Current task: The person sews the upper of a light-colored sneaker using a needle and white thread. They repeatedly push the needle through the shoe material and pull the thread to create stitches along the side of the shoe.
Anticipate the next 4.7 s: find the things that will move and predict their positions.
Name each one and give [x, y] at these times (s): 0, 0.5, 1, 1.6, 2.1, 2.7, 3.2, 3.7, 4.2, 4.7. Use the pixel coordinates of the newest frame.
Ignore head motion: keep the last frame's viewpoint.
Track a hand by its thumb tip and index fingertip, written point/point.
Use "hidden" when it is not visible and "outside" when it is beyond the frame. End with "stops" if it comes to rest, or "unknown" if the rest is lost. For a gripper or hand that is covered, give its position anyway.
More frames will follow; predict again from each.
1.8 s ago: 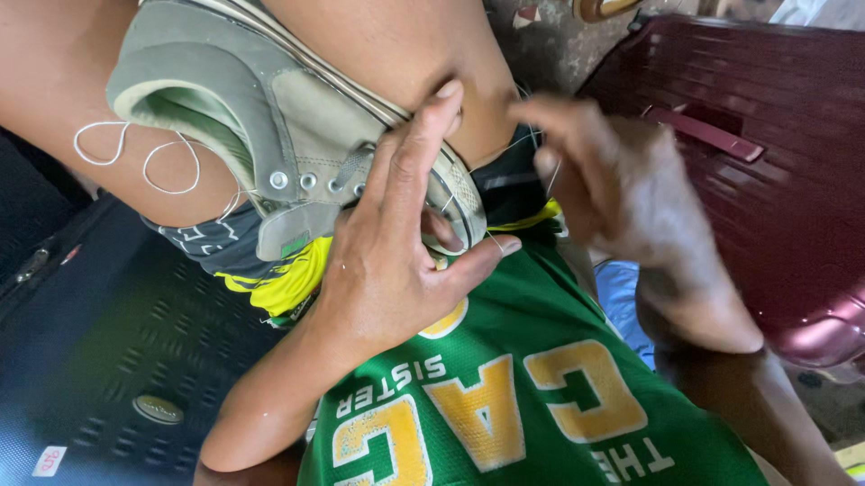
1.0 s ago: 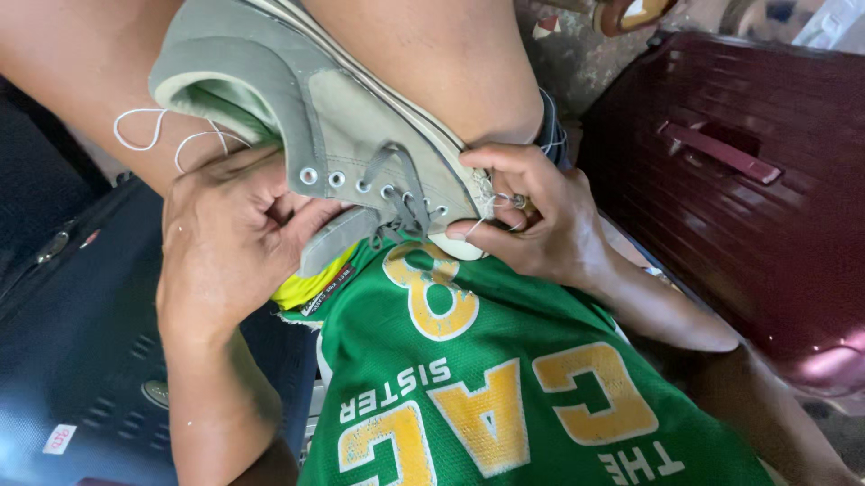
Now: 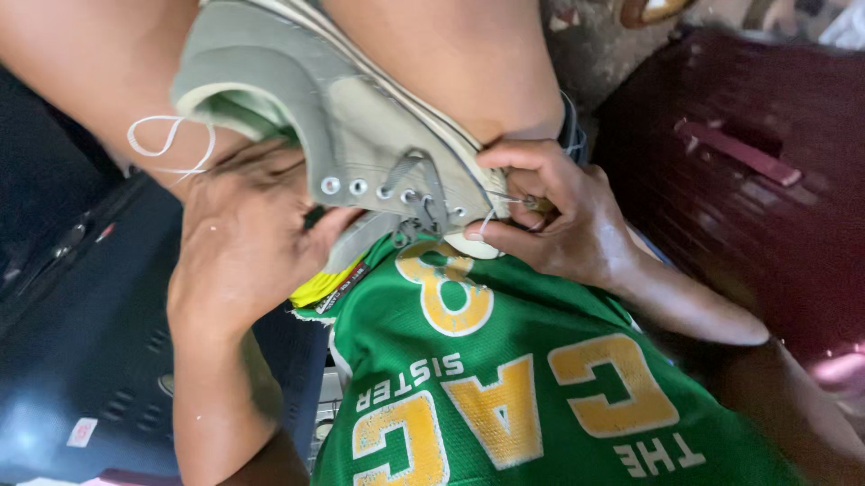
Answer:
gray canvas sneaker: [345, 128] [332, 128] [327, 131] [349, 131] [325, 133] [312, 142] [275, 147] [251, 114] [272, 127] [323, 118]
white thread: [173, 142] [181, 157] [197, 152] [195, 150] [163, 140] [186, 149] [516, 165] [531, 151] [557, 133] [554, 145]
stitching awl needle: [527, 203] [523, 205] [602, 185] [524, 166] [469, 118] [554, 26] hidden hidden hidden hidden
small red and white cutter: hidden hidden hidden hidden hidden hidden hidden [550, 22] [565, 18] [586, 130]
left hand: [364, 196]/[348, 170] [368, 204]/[357, 177] [369, 212]/[361, 170] [401, 201]/[384, 183] [368, 205]/[353, 185] [405, 262]/[408, 229] [341, 211]/[339, 185] [340, 194]/[332, 185] [398, 177]/[380, 174] [446, 177]/[440, 162]
right hand: [480, 230]/[497, 153] [500, 261]/[508, 166] [559, 207]/[559, 227] [489, 196]/[516, 211] [435, 149]/[465, 167] [549, 3]/outside [522, 21]/[512, 19] outside/[551, 1] outside [593, 91]/[584, 100]

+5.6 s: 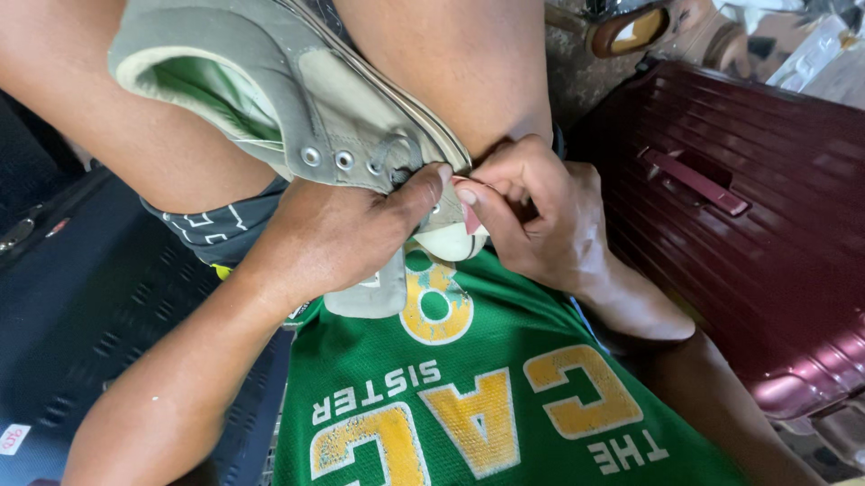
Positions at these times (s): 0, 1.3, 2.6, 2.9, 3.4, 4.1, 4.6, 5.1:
gray canvas sneaker: [308, 115] [291, 114] [289, 120] [289, 122] [286, 126] [234, 149] [249, 155] [225, 139]
small red and white cutter: [469, 209] [457, 212] [463, 215] [456, 211] [600, 51] [564, 47] stops
left hand: [437, 176]/[435, 168] [429, 173]/[421, 169] [426, 173]/[422, 148] [421, 178]/[417, 168] [421, 212]/[409, 191] [371, 244]/[352, 243] [397, 238]/[387, 224] [401, 230]/[385, 215]
right hand: [465, 189]/[485, 189] [453, 196]/[472, 190] [456, 210]/[468, 203] [450, 197]/[469, 195] [642, 5]/[642, 5] [489, 59]/[510, 42] [504, 15]/[516, 13] [519, 170]/[500, 151]

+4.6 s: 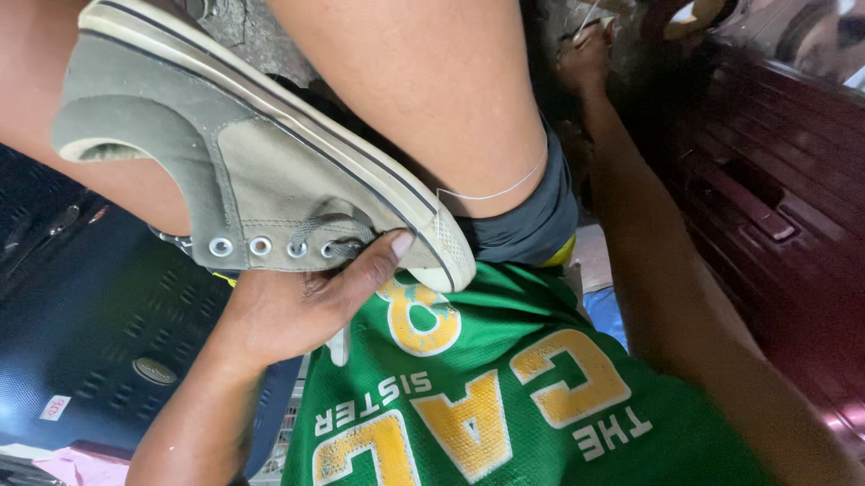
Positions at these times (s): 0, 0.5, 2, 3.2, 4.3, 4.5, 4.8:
gray canvas sneaker: [257, 162] [228, 153] [288, 138] [383, 152] [412, 141] [407, 146] [396, 150]
white thread: [497, 193] [497, 193] [497, 193] [135, 206] [180, 180] [298, 221] [184, 318]
stitching awl needle: [588, 24] hidden [464, 215] [535, 196] [557, 206] [554, 210] [547, 213]
left hand: [399, 247]/[392, 229] [398, 244]/[386, 224] [422, 226]/[402, 214] [50, 206]/[90, 203] [343, 196]/[341, 178] [315, 211]/[306, 195] [220, 292]/[239, 290]
right hand: outside [531, 181]/[513, 159] [499, 247]/[468, 213] [554, 195]/[568, 180] [583, 217]/[577, 199] [570, 215]/[560, 196] [564, 229]/[558, 210]

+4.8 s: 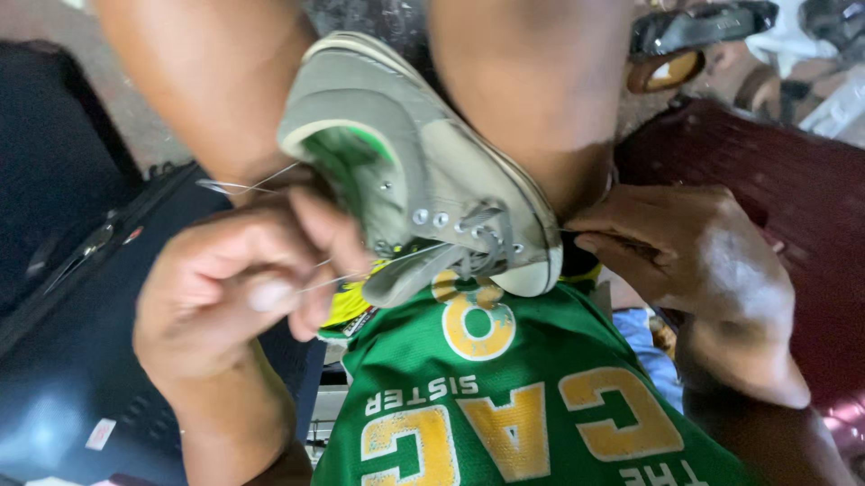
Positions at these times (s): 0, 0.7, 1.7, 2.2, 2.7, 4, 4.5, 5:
gray canvas sneaker: [426, 173] [379, 164] [363, 168] [370, 158] [375, 161] [390, 160] stops
white thread: [331, 277] hidden [262, 175] [540, 216] [530, 224] hidden [545, 233] [534, 182]
stitching awl needle: [568, 229] [526, 231] [521, 225] [573, 207] [550, 238] hidden [599, 213] [665, 151]
left hand: [300, 284]/[310, 285] [421, 219]/[421, 183] [420, 236]/[417, 193] [396, 235]/[405, 197] [517, 249]/[539, 214] [525, 279]/[542, 136] [532, 277]/[546, 125] [539, 274]/[548, 121]
right hand: [585, 243]/[579, 227] [543, 250]/[544, 240] [523, 240]/[563, 237] [566, 214]/[635, 222] [546, 245]/[619, 244] unknown

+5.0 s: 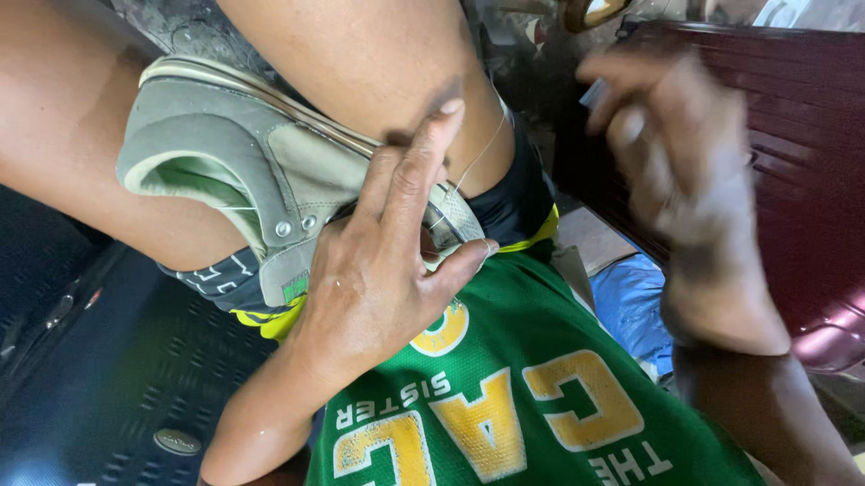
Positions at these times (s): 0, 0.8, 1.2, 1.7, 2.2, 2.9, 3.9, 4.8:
gray canvas sneaker: [295, 173] [302, 172] [315, 170] [327, 171] [308, 180] [306, 172] [299, 180] [281, 195]
white thread: [480, 155] [495, 149] [146, 255] [109, 209] [120, 209] [109, 202] [105, 210] [148, 212]
stitching awl needle: [592, 94] [491, 218] [496, 208] [502, 208] [549, 240] [507, 202] [522, 192] [446, 229]
left hand: [491, 252]/[443, 99] [287, 254]/[260, 250] outside/[24, 251] [340, 245]/[314, 212] [341, 244]/[329, 212] [348, 227]/[329, 190] [282, 258]/[293, 198] [343, 308]/[358, 260]
right hand: [620, 101]/[593, 81] [452, 264]/[461, 185] [448, 244]/[458, 180] [456, 247]/[465, 180] [486, 257]/[479, 174] [469, 218]/[486, 233] [555, 162]/[505, 184] [492, 238]/[453, 218]

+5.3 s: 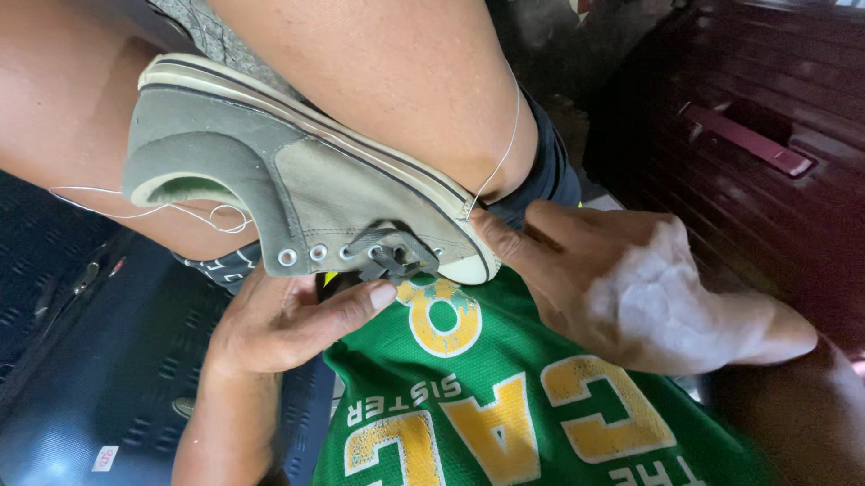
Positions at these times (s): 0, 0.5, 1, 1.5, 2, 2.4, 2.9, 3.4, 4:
gray canvas sneaker: [304, 178] [303, 169] [373, 156] [358, 151] [303, 165] [304, 172] [300, 168] [303, 164] [292, 168]
white thread: [162, 208] [162, 208] [139, 263] [230, 308] [149, 240] [182, 239] [186, 245] [508, 192] [172, 229]
stitching awl needle: [472, 216] [478, 199] [523, 193] [518, 195] [472, 210] [470, 212] [459, 209] [539, 180] [517, 217]
left hand: [381, 300]/[391, 251] [411, 280]/[408, 230] [94, 276]/[62, 273] [228, 290]/[238, 287] [348, 228]/[342, 187] [379, 238]/[375, 189] [372, 236]/[363, 183] [337, 236]/[336, 187] [482, 225]/[486, 207]
right hand: [529, 256]/[487, 220] [506, 245]/[499, 229] [549, 205]/[544, 183] [548, 206]/[538, 187] [501, 232]/[498, 220] [511, 238]/[493, 221] [467, 223]/[496, 210] [536, 190]/[625, 192] [514, 234]/[587, 196]

